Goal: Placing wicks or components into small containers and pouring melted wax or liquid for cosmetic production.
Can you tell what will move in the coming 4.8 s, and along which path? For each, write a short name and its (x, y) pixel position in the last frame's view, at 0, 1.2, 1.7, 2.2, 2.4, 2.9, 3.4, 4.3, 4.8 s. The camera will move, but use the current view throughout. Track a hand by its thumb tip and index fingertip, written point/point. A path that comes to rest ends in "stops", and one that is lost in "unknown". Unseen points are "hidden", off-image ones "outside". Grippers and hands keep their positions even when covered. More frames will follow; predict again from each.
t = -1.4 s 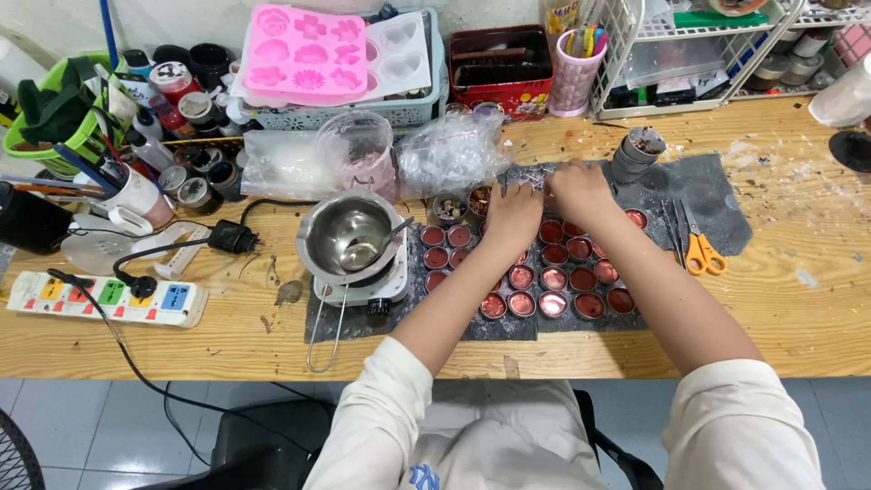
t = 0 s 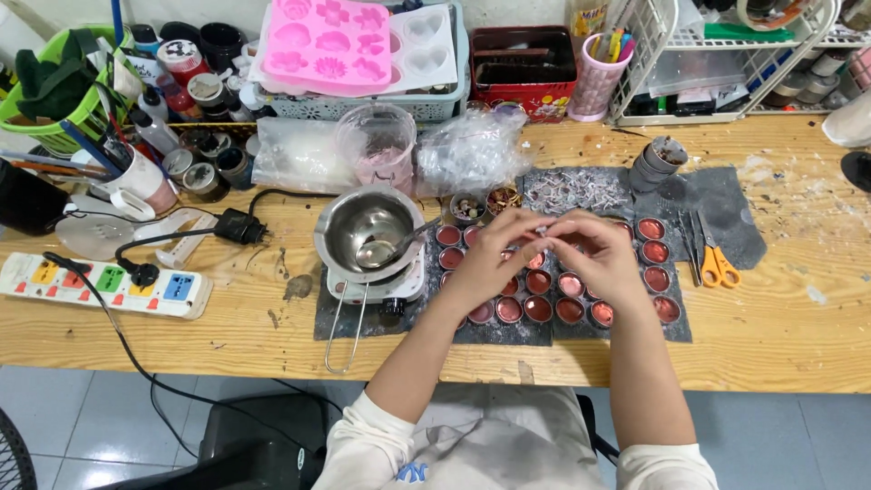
short white wick with metal tab: (543, 230) (537, 231) (530, 234) (506, 269) (496, 286) (484, 305) (484, 304) (488, 306) hidden
left hand: (544, 246)/(554, 220) (531, 238)/(535, 221) (536, 252)/(532, 224) (509, 280)/(507, 259) (491, 301)/(487, 272) (475, 313)/(476, 294) (475, 314)/(476, 297) (484, 314)/(486, 297) (521, 282)/(513, 262)
right hand: (551, 244)/(551, 236) (549, 240)/(551, 227) (542, 242)/(543, 231) (519, 274)/(517, 259) (508, 298)/(504, 282) (496, 313)/(494, 301) (493, 312)/(492, 300) (584, 252)/(588, 243) (582, 206)/(583, 194)

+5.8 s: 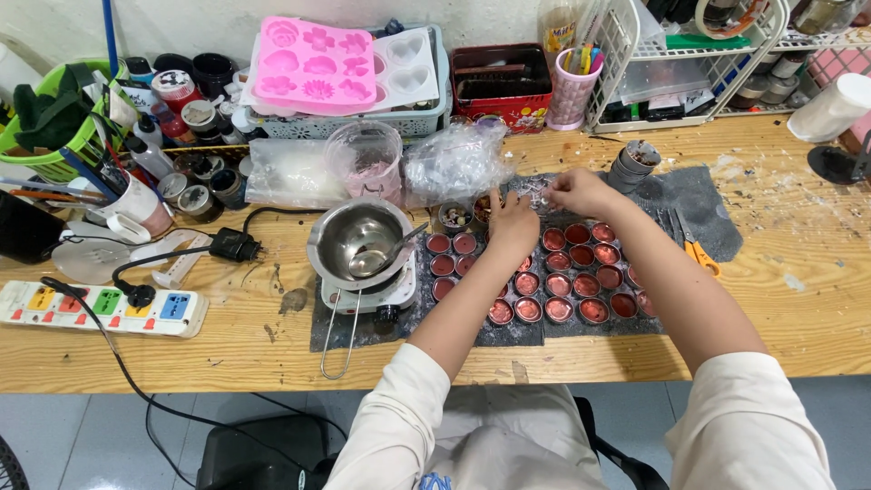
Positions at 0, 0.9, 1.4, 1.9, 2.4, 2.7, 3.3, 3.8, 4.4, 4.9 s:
short white wick with metal tab: (547, 195) (515, 263) (506, 263) (509, 266) (509, 268) (512, 266) (513, 265) (513, 266) (507, 272) (491, 286)
left hand: (525, 227)/(524, 224) (505, 268)/(514, 257) (502, 265)/(501, 257) (503, 268)/(507, 263) (507, 273)/(501, 265) (511, 276)/(505, 264) (509, 274)/(506, 263) (509, 275)/(505, 263) (506, 282)/(501, 268) (490, 302)/(484, 285)
right hand: (545, 195)/(550, 199) (520, 282)/(517, 271) (507, 282)/(507, 270) (511, 277)/(513, 268) (518, 273)/(516, 263) (524, 269)/(523, 261) (522, 269)/(523, 260) (521, 269)/(522, 260) (518, 272)/(519, 264) (504, 294)/(502, 281)

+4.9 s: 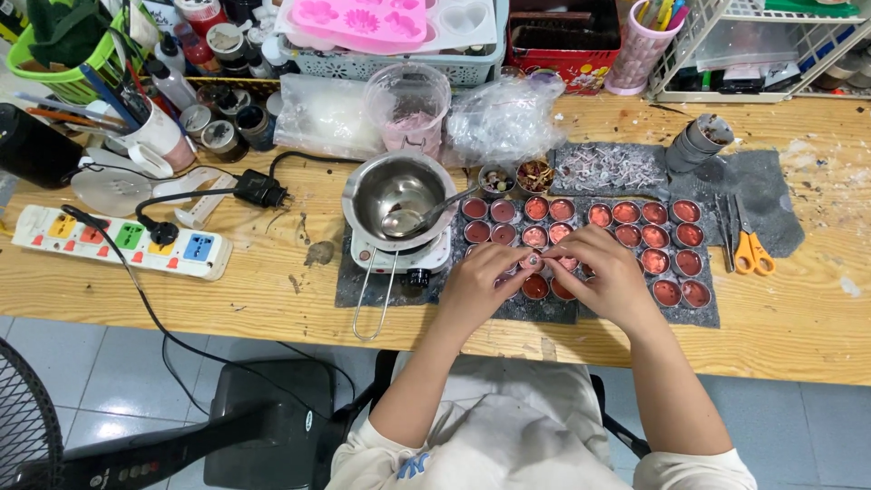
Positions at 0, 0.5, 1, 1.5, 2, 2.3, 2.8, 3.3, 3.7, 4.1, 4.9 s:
short white wick with metal tab: (536, 257) (520, 257) (503, 260) (504, 259) (505, 260) hidden hidden hidden hidden hidden hidden
short white wick with metal tab: hidden hidden hidden hidden hidden hidden hidden hidden (579, 157) (607, 156) (560, 210)
left hand: (532, 274)/(527, 255) (494, 286)/(494, 263) (492, 284)/(492, 258) (493, 282)/(494, 261) (499, 279)/(499, 255) (515, 269)/(516, 246) (582, 215)/(575, 205) (575, 191)/(574, 184) (577, 196)/(572, 192) (595, 203)/(590, 178) (565, 232)/(564, 208)
right hand: (550, 267)/(550, 253) (530, 266)/(532, 252) (512, 264)/(512, 254) (510, 265)/(511, 254) (533, 250)/(529, 238) (594, 218)/(591, 205) (613, 179)/(601, 162) (588, 176)/(587, 163) (590, 160)/(591, 153) (625, 157)/(620, 153) (571, 220)/(573, 211)

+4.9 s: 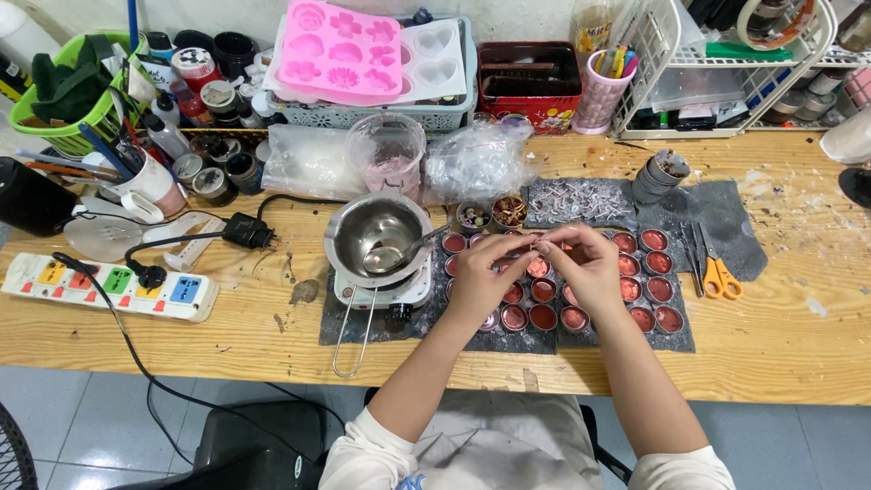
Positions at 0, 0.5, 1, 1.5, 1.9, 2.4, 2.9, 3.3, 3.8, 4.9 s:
short white wick with metal tab: (536, 241) (535, 252) (536, 252) (530, 252) (508, 257) (479, 260) (480, 261) stops
left hand: (537, 260)/(534, 238) (528, 263)/(529, 248) (531, 265)/(530, 251) (529, 265)/(525, 244) (487, 291)/(487, 268) (482, 295)/(475, 271) (481, 295)/(474, 272) (497, 279)/(488, 254) (551, 234)/(547, 226) (564, 233)/(547, 227)
right hand: (544, 250)/(546, 241) (546, 256)/(549, 252) (543, 258)/(544, 252) (543, 257)/(544, 250) (521, 268)/(517, 256) (488, 267)/(487, 257) (489, 267)/(488, 254) (567, 202)/(566, 193) (549, 204)/(547, 197) (562, 189)/(564, 182)

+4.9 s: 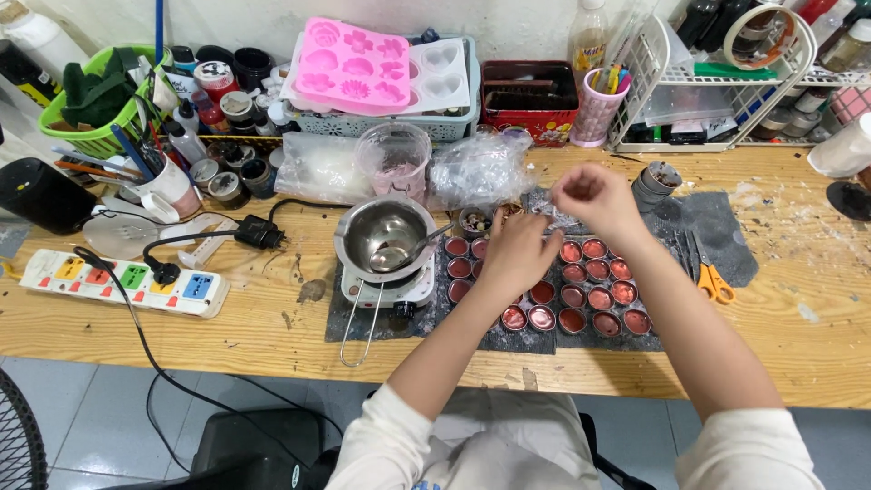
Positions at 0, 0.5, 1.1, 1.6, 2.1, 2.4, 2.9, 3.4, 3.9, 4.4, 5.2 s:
short white wick with metal tab: (553, 199) (520, 257) (521, 267) (508, 280) (462, 318) stops
left hand: (558, 238)/(543, 233) (519, 270)/(521, 248) (518, 278)/(520, 260) (507, 294)/(509, 273) (455, 340)/(458, 318) (451, 338)/(451, 318) (454, 339)/(452, 318) (526, 289)/(518, 270) (544, 229)/(545, 223) (544, 229)/(541, 226) (559, 228)/(557, 212)
right hand: (556, 197)/(558, 190) (526, 268)/(529, 261) (533, 273)/(543, 266) (527, 289)/(548, 284) (474, 329)/(480, 320) (469, 326)/(471, 321) (470, 324)/(472, 318) (582, 217)/(595, 206) (557, 219)/(554, 203) (562, 210)/(562, 197) (583, 204)/(615, 191)

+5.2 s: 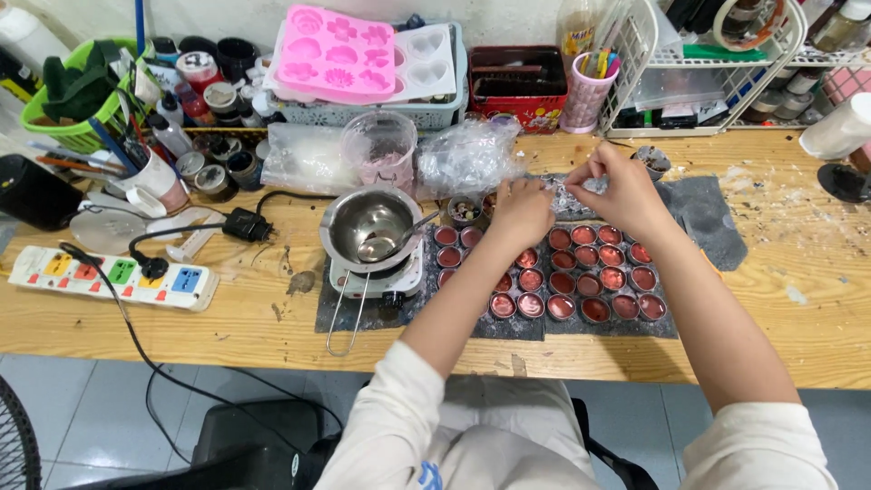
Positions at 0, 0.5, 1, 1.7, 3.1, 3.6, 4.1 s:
short white wick with metal tab: (566, 186) (520, 248) (510, 265) (455, 280) stops
left hand: (549, 216)/(547, 200) (515, 262)/(514, 241) (510, 277)/(510, 259) (455, 329)/(448, 300) (488, 313)/(474, 280) (553, 243)/(543, 222) (544, 229)/(543, 224)
right hand: (570, 191)/(602, 176) (526, 262)/(557, 252) (517, 277)/(542, 263) (453, 284)/(461, 277) (545, 215)/(560, 206) (558, 200)/(553, 192) (560, 194)/(551, 190)

